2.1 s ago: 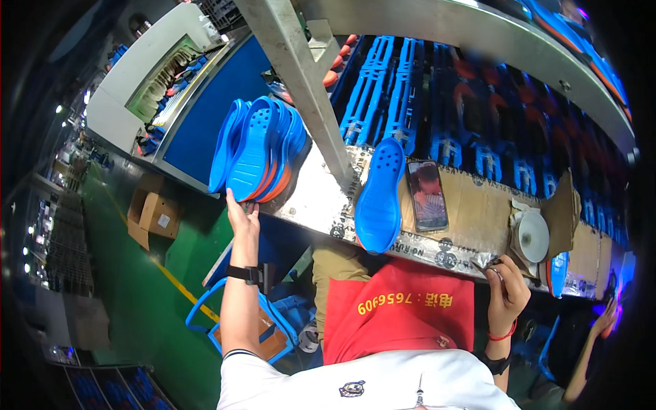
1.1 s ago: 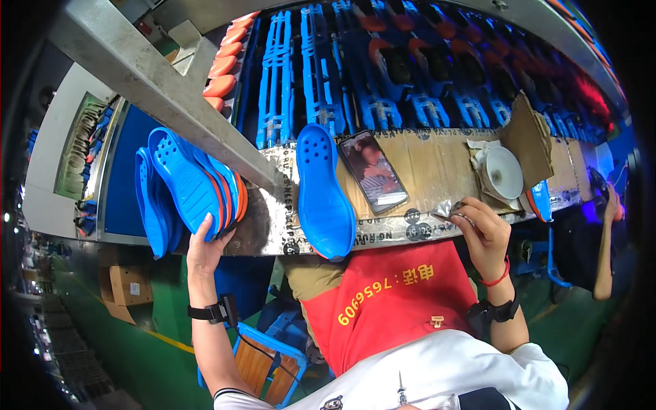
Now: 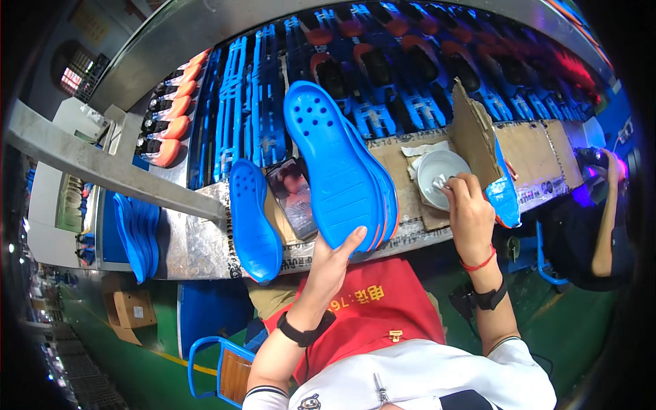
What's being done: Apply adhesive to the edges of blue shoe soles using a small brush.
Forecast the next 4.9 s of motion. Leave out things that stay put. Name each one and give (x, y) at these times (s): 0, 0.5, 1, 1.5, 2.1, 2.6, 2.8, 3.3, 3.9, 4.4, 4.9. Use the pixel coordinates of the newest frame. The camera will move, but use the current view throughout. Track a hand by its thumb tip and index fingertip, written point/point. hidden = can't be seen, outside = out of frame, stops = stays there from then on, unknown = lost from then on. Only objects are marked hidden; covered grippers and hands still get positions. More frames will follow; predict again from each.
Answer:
small white-tipped adhesive brush: (442, 183) (438, 185) (447, 187) (397, 244) (404, 236) (401, 242) (402, 235) (475, 211) (450, 194) (442, 184) (440, 187)
blue shoe sole: (334, 167) (342, 178) (326, 164) (327, 145) (349, 149) (354, 145) (354, 137) (322, 34) hidden hidden hidden
blue shoe sole: hidden hidden hidden hidden hidden (196, 180) (196, 180) (196, 180) (196, 180) (217, 180) (211, 180)
left hand: (364, 230)/(354, 210) (364, 241)/(331, 221) (358, 242)/(334, 208) (367, 241)/(333, 209) (369, 245)/(339, 210) (371, 243)/(342, 212) (372, 240)/(340, 210) (327, 139)/(276, 102) (213, 188)/(168, 168) (204, 224)/(194, 226) (184, 215)/(182, 221)
right hand: (448, 189)/(452, 186) (444, 188)/(446, 185) (458, 194)/(461, 189) (412, 255)/(416, 244) (419, 245)/(423, 235) (416, 250)/(419, 242) (418, 244)/(422, 237) (481, 225)/(490, 220) (460, 204)/(465, 199) (451, 188)/(454, 186) (445, 190)/(449, 187)

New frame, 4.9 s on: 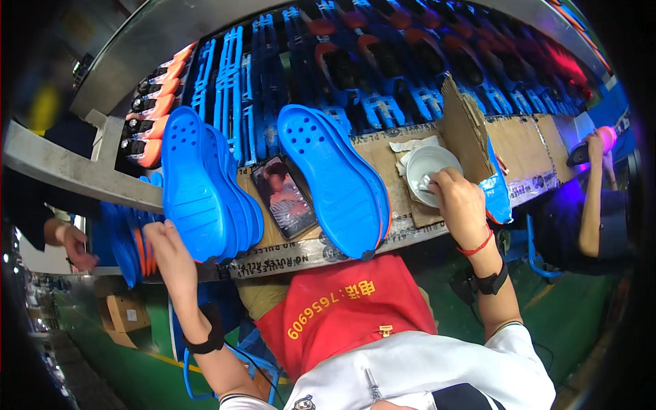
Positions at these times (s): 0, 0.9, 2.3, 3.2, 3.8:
small white-tipped adhesive brush: (426, 183) (404, 225) (399, 220) (436, 193) (423, 181)
blue shoe sole: (193, 184) (317, 132) (354, 122) hidden hidden
left hand: (168, 222)/(167, 228) (358, 233)/(326, 202) (363, 235)/(324, 198) (274, 29)/(309, 23) (194, 237)/(192, 232)
right hand: (432, 186)/(437, 183) (420, 234)/(425, 226) (413, 229)/(420, 221) (449, 206)/(455, 202) (431, 183)/(433, 180)

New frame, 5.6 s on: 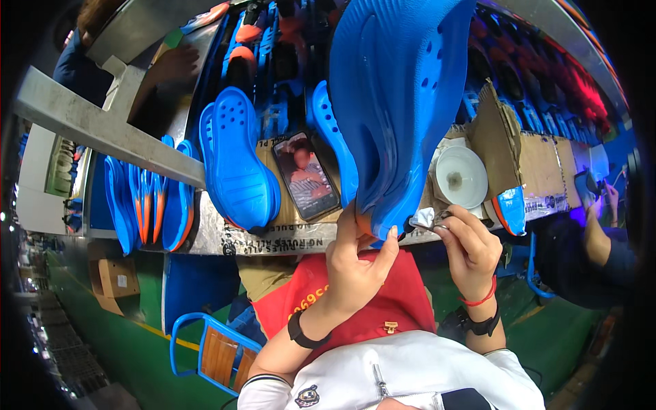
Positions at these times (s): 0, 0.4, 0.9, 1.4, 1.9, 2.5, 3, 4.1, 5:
small white-tipped adhesive brush: (427, 218) (428, 221) (420, 228) (435, 217) (433, 215) (486, 202) (457, 174) (421, 225) (430, 222)
blue shoe sole: (395, 118) (389, 123) (386, 127) (380, 128) (393, 102) outside outside hidden hidden
blue shoe sole: (336, 149) (336, 149) (336, 149) (336, 149) (336, 149) (336, 149) (359, 167) (344, 114) (372, 122)
right hand: (439, 229)/(448, 222) (440, 233)/(448, 224) (431, 240)/(438, 232) (445, 228)/(455, 221) (447, 229)/(457, 222) (492, 218)/(503, 215) (461, 182)/(466, 179) (432, 239)/(440, 231) (441, 235)/(450, 226)

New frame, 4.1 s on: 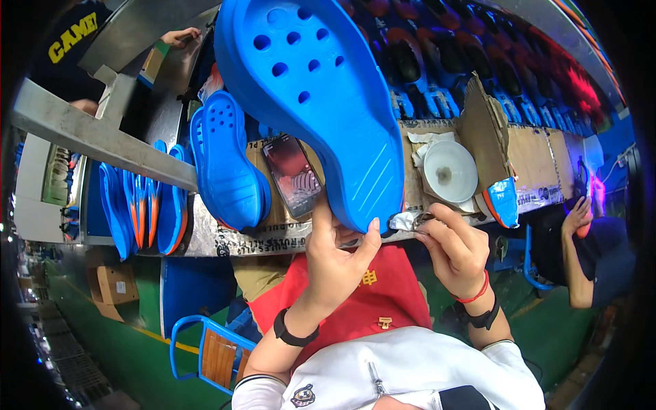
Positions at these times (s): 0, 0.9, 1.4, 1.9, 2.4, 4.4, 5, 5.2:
small white-tipped adhesive brush: (409, 220) (418, 217) (410, 224) (413, 214) (493, 211) (436, 205) (402, 226) (412, 218)
blue shoe sole: (328, 113) (356, 120) (360, 123) (357, 119) (356, 57) hidden hidden hidden
blue shoe sole: (228, 164) (228, 164) (228, 164) (228, 164) (228, 164) (328, 134) (341, 124) (345, 121)
left hand: (377, 224)/(338, 181) (380, 228)/(343, 181) (380, 228)/(343, 182) (380, 225)/(340, 179) (393, 215)/(326, 154) (363, 228)/(329, 187) (369, 231)/(339, 200) (370, 230)/(337, 197)
right hand: (421, 234)/(428, 225) (430, 229)/(439, 221) (424, 236)/(431, 228) (427, 226)/(434, 219) (497, 226)/(510, 222) (449, 217)/(456, 211) (415, 238)/(422, 229) (424, 230)/(432, 221)

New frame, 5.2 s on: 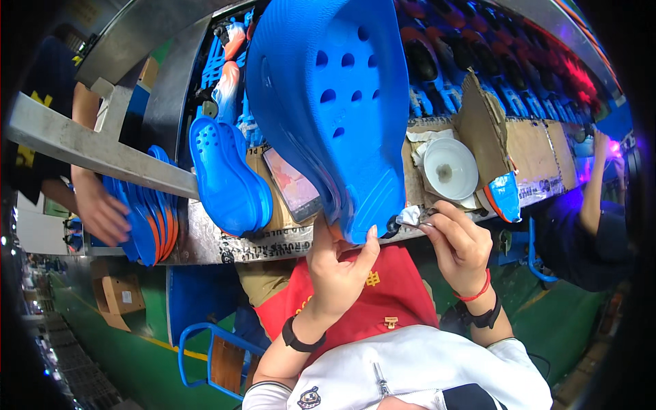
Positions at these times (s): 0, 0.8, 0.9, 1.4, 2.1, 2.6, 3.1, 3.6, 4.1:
small white-tipped adhesive brush: (414, 216) (408, 226) (410, 222) (440, 208) (445, 186) (439, 168) (437, 171) (453, 180) (412, 222)
blue shoe sole: (343, 123) (364, 124) (365, 120) (349, 100) hidden hidden hidden hidden hidden
blue shoe sole: hidden hidden hidden hidden (370, 163) (364, 162) (367, 161) (359, 132) (359, 117)
left hand: (373, 231)/(339, 199) (376, 233)/(339, 196) (377, 230)/(344, 194) (374, 218)/(328, 183) (342, 145)/(311, 108) (357, 210)/(336, 196) (346, 194)/(328, 175) (381, 218)/(358, 178) (381, 220)/(352, 180)
right hand: (427, 227)/(435, 219) (421, 237)/(426, 229) (422, 231)/(430, 223) (452, 220)/(460, 214) (456, 197)/(461, 192) (445, 175)/(450, 172) (444, 176)/(449, 174) (464, 190)/(467, 184) (424, 235)/(431, 228)

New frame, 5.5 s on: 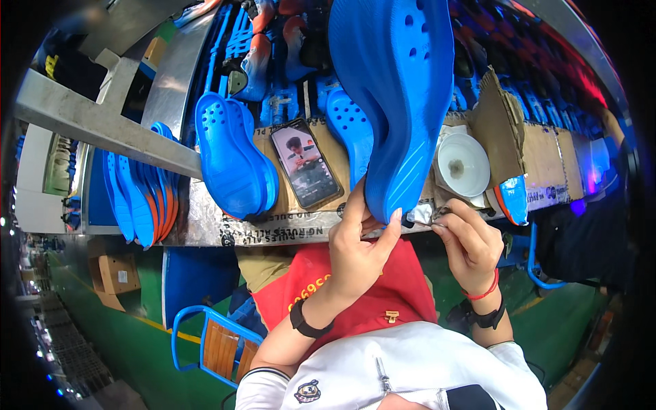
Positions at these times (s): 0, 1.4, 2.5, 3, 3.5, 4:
small white-tipped adhesive brush: (424, 214) (491, 204) (453, 172) (450, 164) (465, 176) (420, 217)
blue shoe sole: (400, 108) (403, 51) hidden hidden hidden hidden
blue shoe sole: (230, 158) (230, 158) (218, 158) (320, 143) (368, 108) (358, 108)
left hand: (396, 214)/(367, 170) (409, 224)/(351, 146) (204, 198)/(202, 185) (346, 226)/(324, 184) (392, 210)/(370, 173) (391, 214)/(368, 193)
right hand: (436, 227)/(445, 219) (497, 220)/(507, 219) (462, 182)/(466, 178) (457, 169)/(460, 167) (476, 187)/(480, 181) (431, 232)/(440, 224)

